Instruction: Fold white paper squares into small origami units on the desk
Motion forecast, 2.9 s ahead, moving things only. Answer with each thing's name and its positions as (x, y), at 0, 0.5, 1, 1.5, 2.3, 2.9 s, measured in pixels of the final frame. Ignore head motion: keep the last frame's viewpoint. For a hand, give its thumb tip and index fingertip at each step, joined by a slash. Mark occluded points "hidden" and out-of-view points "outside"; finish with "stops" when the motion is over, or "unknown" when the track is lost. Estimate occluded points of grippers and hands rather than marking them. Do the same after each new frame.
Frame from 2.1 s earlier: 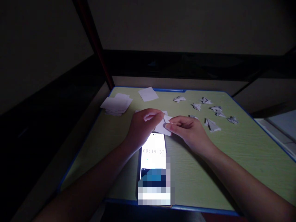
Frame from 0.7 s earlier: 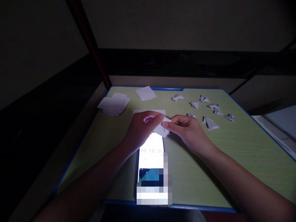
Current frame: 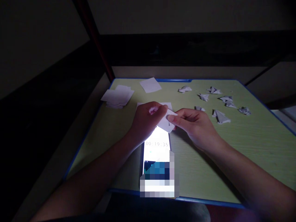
partly folded white origami paper: (167, 121) (168, 122) (169, 123) (170, 125) (169, 128) (172, 116)
left hand: (167, 108)/(165, 115) (168, 112)/(166, 115) (169, 113)/(167, 118) (170, 115)/(167, 119) (169, 116)/(167, 119) (178, 121)/(170, 125)
right hand: (167, 118)/(172, 125) (168, 118)/(170, 117) (169, 118)/(169, 116) (169, 120)/(171, 121) (168, 123)/(171, 122) (175, 114)/(179, 113)

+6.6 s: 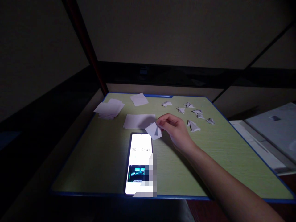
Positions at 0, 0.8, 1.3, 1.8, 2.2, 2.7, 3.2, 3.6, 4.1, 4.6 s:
partly folded white origami paper: (154, 130) (154, 131) (155, 126) (152, 127) (153, 130) (152, 128) (152, 130) (151, 128) (153, 127) (152, 124)
right hand: (157, 122)/(158, 123) (156, 122)/(157, 124) (159, 119)/(159, 120) (154, 123)/(154, 123) (153, 126)/(154, 128) (151, 127)/(153, 128) (151, 128)/(153, 130) (152, 128)/(154, 128) stops

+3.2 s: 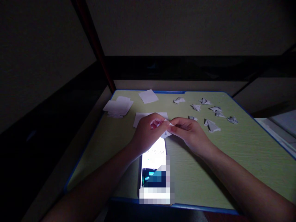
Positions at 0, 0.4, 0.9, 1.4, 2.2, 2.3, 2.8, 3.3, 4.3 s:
partly folded white origami paper: (166, 131) (166, 129) (167, 128) (167, 124) (164, 122) stops
left hand: (167, 124)/(166, 127) (165, 121)/(163, 125) (167, 122)/(165, 125) (166, 122)/(164, 127) (167, 125)/(162, 131) (169, 125)/(162, 131) (165, 122)/(159, 129) (165, 121)/(160, 128) (165, 117)/(161, 124)
right hand: (166, 129)/(168, 131) (166, 128)/(169, 128) (167, 128)/(168, 128) (167, 127)/(168, 127) (167, 128)/(169, 131) (167, 128)/(169, 131) (166, 128)/(167, 130) (167, 128)/(167, 131) (171, 123)/(171, 127)

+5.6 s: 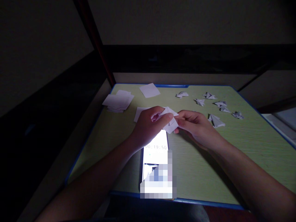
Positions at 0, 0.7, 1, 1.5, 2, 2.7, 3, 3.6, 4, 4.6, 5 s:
partly folded white origami paper: (170, 121) (170, 122) (171, 118) (173, 118) (174, 121) (175, 122) (175, 122) (178, 123) (176, 124) (175, 125) (173, 125)
left hand: (172, 117)/(167, 123) (173, 118)/(168, 126) (164, 115)/(162, 110) (166, 119)/(165, 120) (167, 122)/(171, 119) (166, 123)/(178, 117) (172, 125)/(180, 119) (180, 123)/(175, 115) (179, 125)/(176, 118) (180, 125)/(173, 121) (179, 122)/(177, 120)
right hand: (173, 120)/(172, 123) (174, 120)/(175, 118) (176, 117)/(179, 116) (180, 112)/(179, 111) (179, 113)/(180, 117) (180, 115)/(179, 116) (180, 118)/(179, 118) (182, 115)/(181, 116) (182, 117)/(180, 118) (180, 118)/(178, 118) (179, 117)/(178, 118)

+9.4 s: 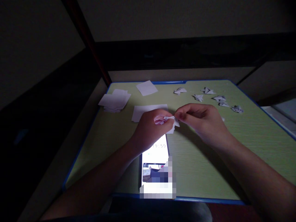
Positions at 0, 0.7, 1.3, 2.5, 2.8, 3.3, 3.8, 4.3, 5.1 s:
partly folded white origami paper: (172, 125) (171, 124) (174, 121) (174, 123) (175, 121) (177, 118) (177, 118) (177, 119) (175, 116)
left hand: (173, 121)/(173, 121) (174, 121)/(172, 119) (175, 120)/(174, 117) (175, 121)/(175, 120) (175, 118)/(169, 115) (174, 118)/(168, 119) (176, 120)/(174, 121) (176, 121)/(173, 123) (174, 118)/(171, 121)
right hand: (176, 115)/(176, 119) (175, 116)/(175, 117) (177, 114)/(179, 116) (178, 113)/(178, 116) (180, 111)/(181, 114) (182, 109)/(184, 110) (181, 109)/(182, 111) (179, 110)/(178, 112) (174, 115)/(174, 114)

